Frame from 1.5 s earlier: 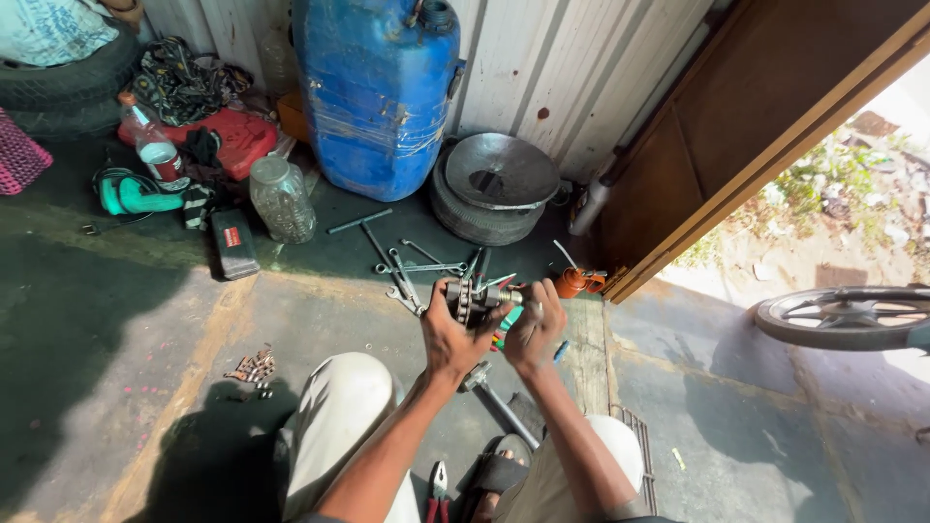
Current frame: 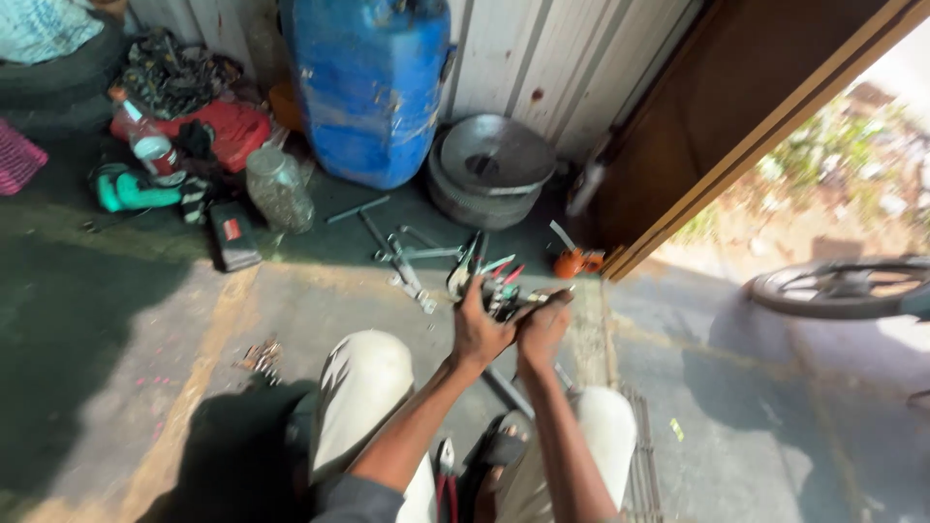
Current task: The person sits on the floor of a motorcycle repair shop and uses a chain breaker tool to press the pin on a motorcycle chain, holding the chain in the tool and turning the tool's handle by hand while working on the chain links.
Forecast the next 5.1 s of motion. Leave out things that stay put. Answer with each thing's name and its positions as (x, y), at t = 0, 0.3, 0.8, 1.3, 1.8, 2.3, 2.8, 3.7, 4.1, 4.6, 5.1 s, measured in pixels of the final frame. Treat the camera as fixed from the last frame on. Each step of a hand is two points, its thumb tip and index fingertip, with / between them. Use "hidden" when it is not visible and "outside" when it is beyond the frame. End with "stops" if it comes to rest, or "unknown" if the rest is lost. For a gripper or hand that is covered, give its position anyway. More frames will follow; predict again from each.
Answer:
metal chain breaker tool: (503, 301) (500, 319) (494, 338) (471, 321) (491, 309) (463, 316) (465, 323) (491, 352) (488, 371) (495, 365) (501, 357)
rusty motorcycle chain: (487, 298) (485, 319) (479, 339) (450, 326) (474, 316) (447, 317) (453, 322) (476, 353) (477, 372) (482, 370) (483, 358)
left hand: (527, 307)/(492, 282) (524, 327)/(490, 285) (530, 353)/(496, 316) (500, 328)/(460, 308) (532, 322)/(492, 307) (494, 308)/(472, 313) (498, 317)/(468, 324) (515, 355)/(480, 347) (514, 380)/(473, 351) (525, 387)/(490, 356) (528, 376)/(511, 361)
right hand: (568, 300)/(527, 309) (561, 312)/(523, 324) (558, 357)/(551, 322) (914, 170)/(904, 143) (533, 383)/(522, 344) (514, 349)/(506, 349) (526, 390)/(506, 339) (532, 384)/(523, 382) (532, 391)/(522, 403) (535, 376)/(523, 369) (541, 349)/(541, 353)

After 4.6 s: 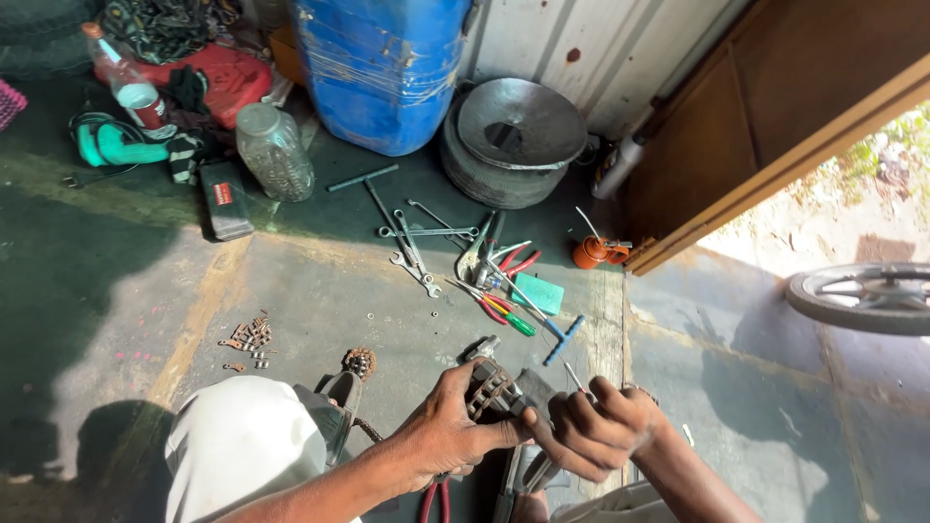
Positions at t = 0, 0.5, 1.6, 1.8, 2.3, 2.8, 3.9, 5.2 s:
metal chain breaker tool: (500, 394) (508, 388) (518, 376) (521, 382) (518, 385) (511, 384) (499, 326) (534, 399)
rusty motorcycle chain: (484, 395) (487, 388) (502, 371) (509, 374) (506, 370) (500, 374) (489, 315) (515, 393)
left hand: (532, 429)/(494, 374) (538, 420)/(519, 391) (514, 402)/(506, 352) (520, 417)/(517, 363) (533, 419)/(528, 366) (521, 420)/(522, 361) (524, 361)/(505, 310) (536, 444)/(541, 419)
right hand: (546, 415)/(532, 405) (555, 383)/(555, 386) (533, 415)/(524, 395) (533, 432)/(544, 388) (541, 380)/(561, 387) (534, 405)/(525, 387) (522, 331)/(523, 285) (553, 438)/(564, 377)

